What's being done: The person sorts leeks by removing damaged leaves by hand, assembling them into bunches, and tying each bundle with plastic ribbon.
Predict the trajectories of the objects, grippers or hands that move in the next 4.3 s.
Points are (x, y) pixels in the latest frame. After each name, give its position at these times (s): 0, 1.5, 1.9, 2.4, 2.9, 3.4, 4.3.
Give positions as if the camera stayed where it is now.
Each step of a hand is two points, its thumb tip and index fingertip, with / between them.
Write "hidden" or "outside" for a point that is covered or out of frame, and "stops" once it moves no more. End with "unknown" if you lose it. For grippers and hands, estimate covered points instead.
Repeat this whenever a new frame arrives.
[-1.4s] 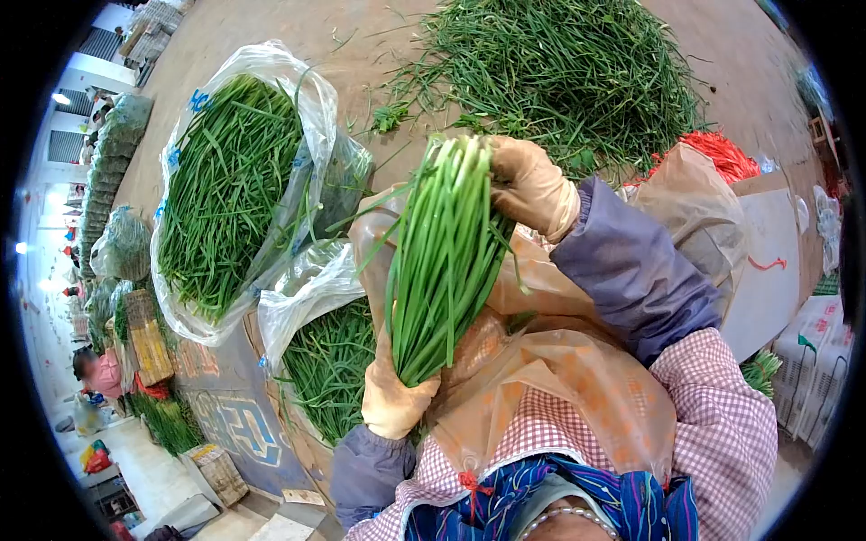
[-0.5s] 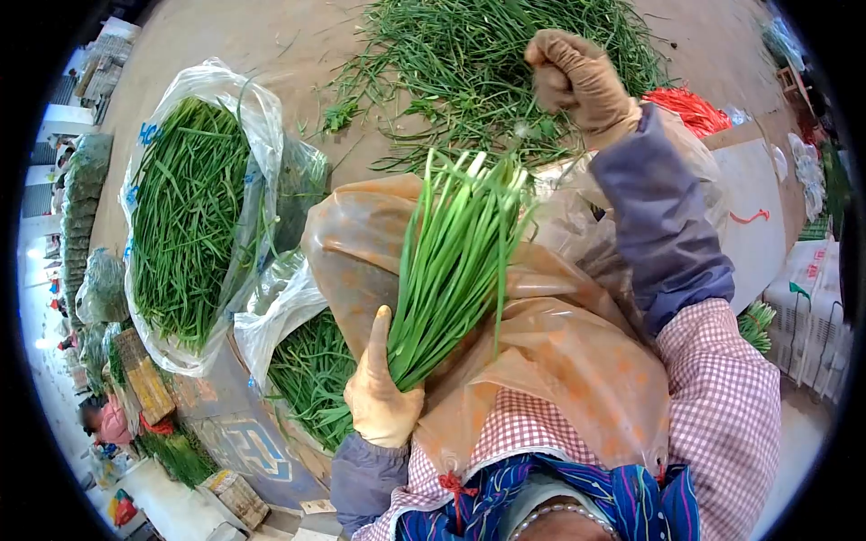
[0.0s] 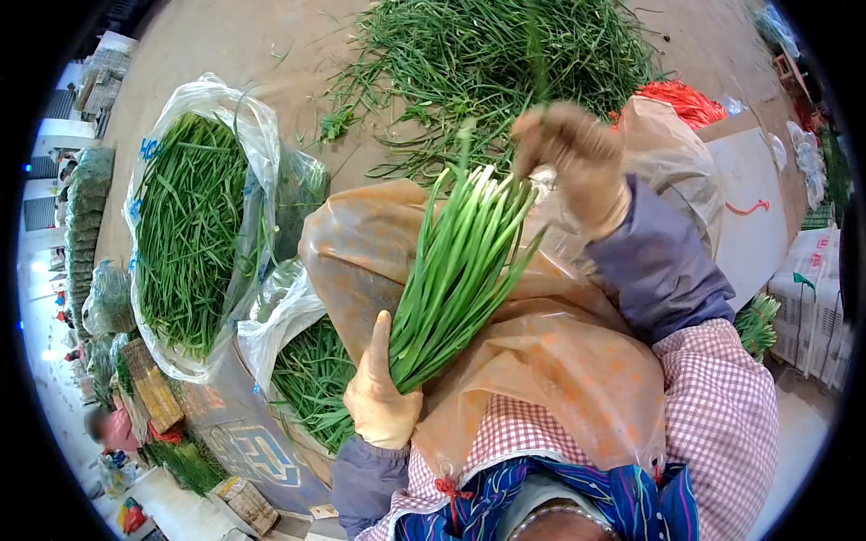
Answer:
bunch of leeks with white stems: (457, 277) (438, 264) (432, 270) (453, 274) (476, 295) (492, 270) (495, 274)
left hand: (409, 383)/(379, 312) (401, 355)/(360, 298) (389, 371)/(367, 306) (415, 387)/(399, 325) (416, 329)/(360, 216) (505, 287)/(480, 232) (503, 285)/(475, 235)
right hand: (533, 139)/(519, 128) (571, 114)/(556, 112) (476, 165)/(439, 182) (472, 150)/(411, 170) (485, 146)/(414, 182) (557, 169)/(552, 166) (490, 220)/(487, 199)

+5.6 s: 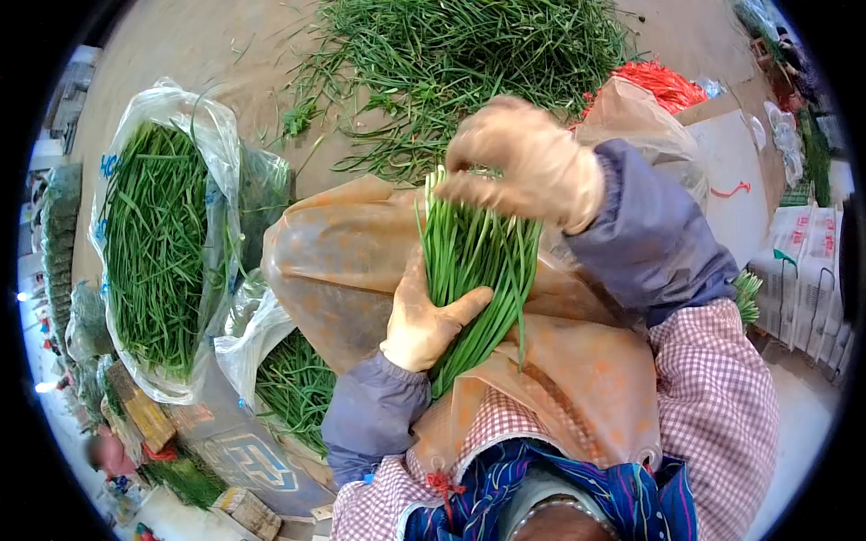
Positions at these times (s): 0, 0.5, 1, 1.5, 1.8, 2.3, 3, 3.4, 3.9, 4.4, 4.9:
bunch of leeks with white stems: (479, 270) (468, 270) (470, 282) (468, 284) (504, 281) (808, 143) (713, 225) hidden hidden hidden hidden
large clear plastic bag of leeks: (169, 243) (169, 243) (169, 243) (169, 243) (169, 243) (169, 243) (169, 243) (169, 243) (169, 243) (169, 199) (163, 204)
left hand: (483, 292)/(452, 238) (478, 295)/(445, 231) (432, 271)/(410, 226) (441, 275)/(427, 245) (428, 263)/(442, 230) (377, 224)/(393, 203) (455, 286)/(435, 216) (194, 246)/(187, 218) (128, 161)/(118, 162) (138, 159)/(123, 154) (139, 172)/(129, 161)
right hand: (450, 196)/(459, 170) (571, 104)/(543, 95) (517, 194)/(456, 167) (432, 215)/(417, 170) (460, 196)/(449, 151) (792, 185)/(761, 101) (708, 138)/(705, 120) (444, 63)/(429, 47) (163, 131)/(147, 131) (149, 96)/(131, 92) (142, 109)/(144, 101)

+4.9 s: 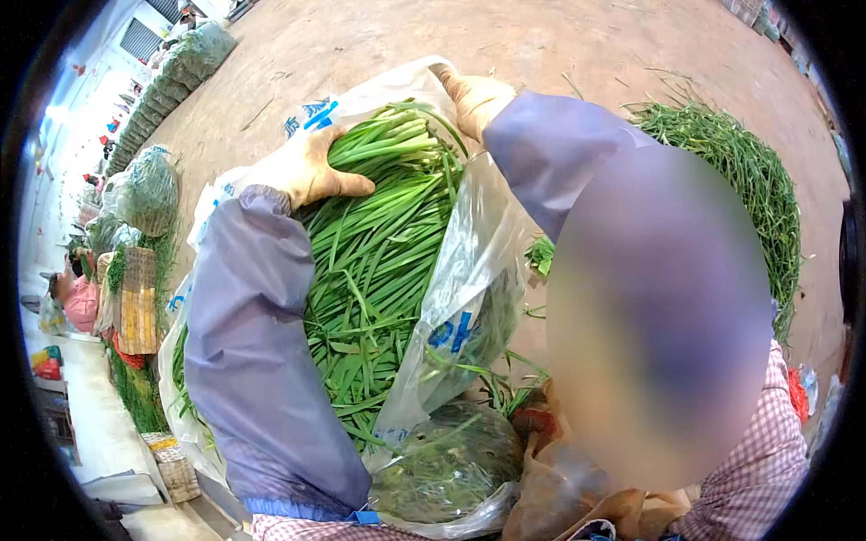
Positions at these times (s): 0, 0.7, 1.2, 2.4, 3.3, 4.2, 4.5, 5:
bunch of leeks with pale green stems: (363, 169) (322, 152) (331, 155) (282, 199) (246, 204) (240, 288) outside hidden
large clear plastic bag of leeks: (372, 270) (342, 309) stops
left hand: (366, 189)/(343, 139) (330, 157)/(320, 123) (359, 180)/(321, 108) (304, 218)/(281, 147) (285, 211)/(244, 164) (290, 307)/(233, 240) (262, 363)/(203, 308) unknown
right hand: (430, 85)/(431, 73) (518, 146)/(521, 147) (353, 132)/(346, 95) (279, 127)/(259, 138) (294, 119)/(295, 116) (167, 318)/(154, 280) unknown

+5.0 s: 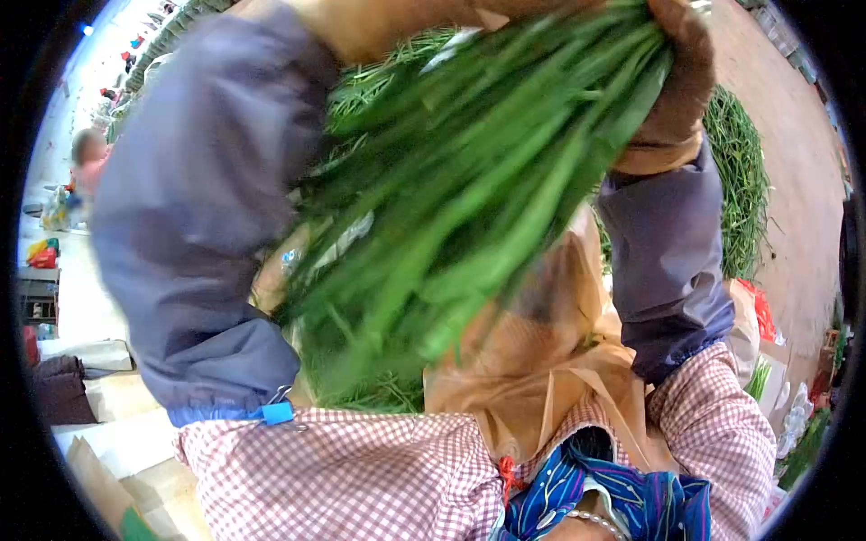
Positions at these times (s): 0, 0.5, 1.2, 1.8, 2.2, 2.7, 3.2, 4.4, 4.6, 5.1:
bunch of leeks with pale green stems: (474, 183) (638, 258) (578, 243) (680, 188) (580, 205) (578, 227) (593, 248) (587, 261) (590, 258) (593, 266)
left hand: (479, 20)/outside (670, 237)/(649, 232) (622, 208)/(609, 223) (678, 254)/(656, 214) (545, 269)/(544, 213) (533, 282)/(531, 211) (517, 292)/(542, 219) (516, 296)/(545, 222) (519, 295)/(547, 220) (515, 296)/(555, 229)
right hand: outside (678, 184)/(647, 178) (597, 200)/(577, 205) (689, 177)/(679, 162) (703, 160)/(669, 130) (728, 183)/(712, 170) (631, 210)/(624, 190) (677, 167)/(663, 167) (688, 187)/(690, 175) (718, 194)/(711, 187)

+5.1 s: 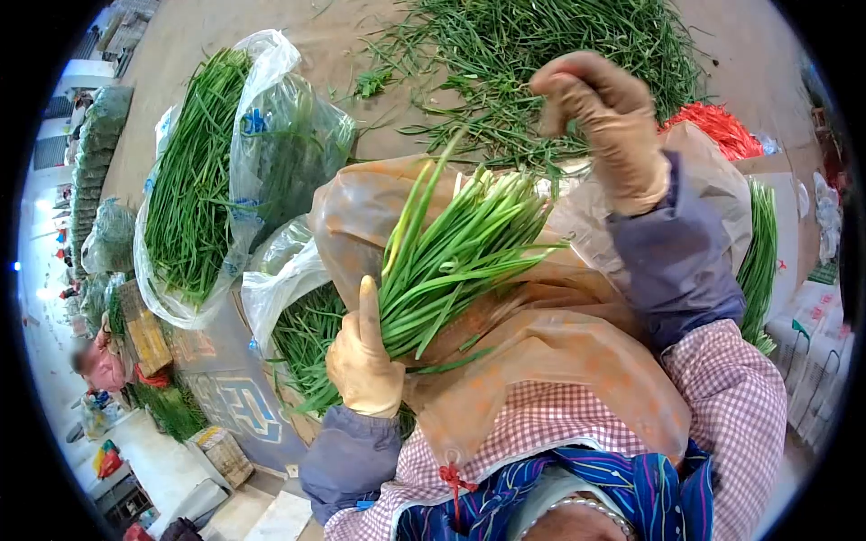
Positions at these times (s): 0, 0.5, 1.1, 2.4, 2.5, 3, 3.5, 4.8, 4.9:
bunch of leeks with pale green stems: (449, 268) (437, 279) (458, 269) (458, 272) (446, 263) (405, 245) (398, 242) (457, 244) (477, 250)
left hand: (385, 340)/(362, 278) (388, 350)/(370, 283) (385, 344)/(393, 280) (395, 327)/(374, 269) (399, 329)/(375, 273) (393, 337)/(382, 292) (402, 341)/(383, 301) (413, 340)/(374, 272) (435, 355)/(410, 281)
right hand: (535, 110)/(522, 102) (513, 212)/(487, 199) (471, 194)/(441, 166) (536, 55)/(502, 49) (538, 55)/(512, 49) (581, 54)/(560, 59) (643, 62)/(626, 59) (536, 135)/(472, 143) (531, 130)/(458, 138)

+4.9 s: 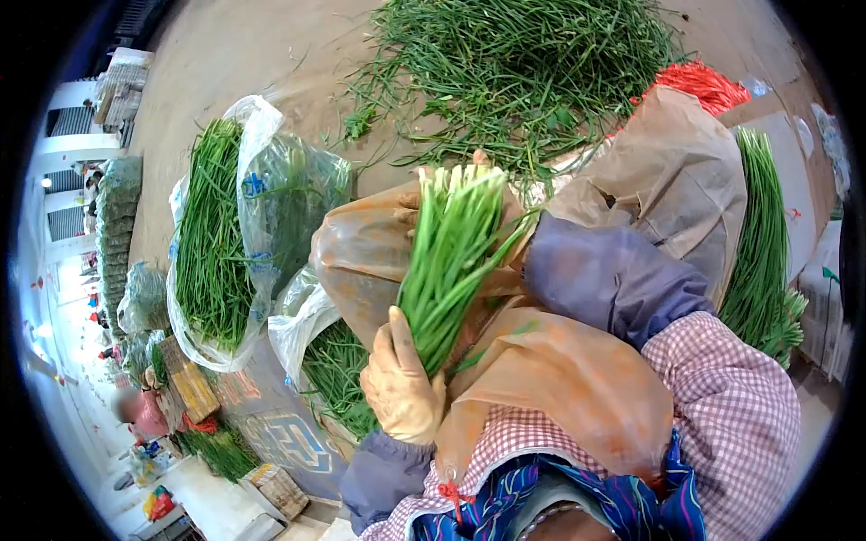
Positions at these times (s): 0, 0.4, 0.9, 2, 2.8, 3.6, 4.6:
bunch of leeks with pale green stems: (447, 270) (474, 293) (493, 272) (477, 273) (476, 276) (468, 270) (479, 273)
left hand: (429, 369)/(387, 307) (406, 342)/(355, 239) (481, 306)/(483, 240) (476, 300)/(460, 242) (440, 278)/(465, 248) (437, 272)/(454, 242) (458, 283)/(458, 248)
right hand: (481, 146)/(414, 172) (484, 149)/(426, 193) (563, 124)/(527, 144) (523, 262)/(479, 200) (557, 163)/(548, 131) (499, 213)/(505, 208) (493, 184)/(488, 179)

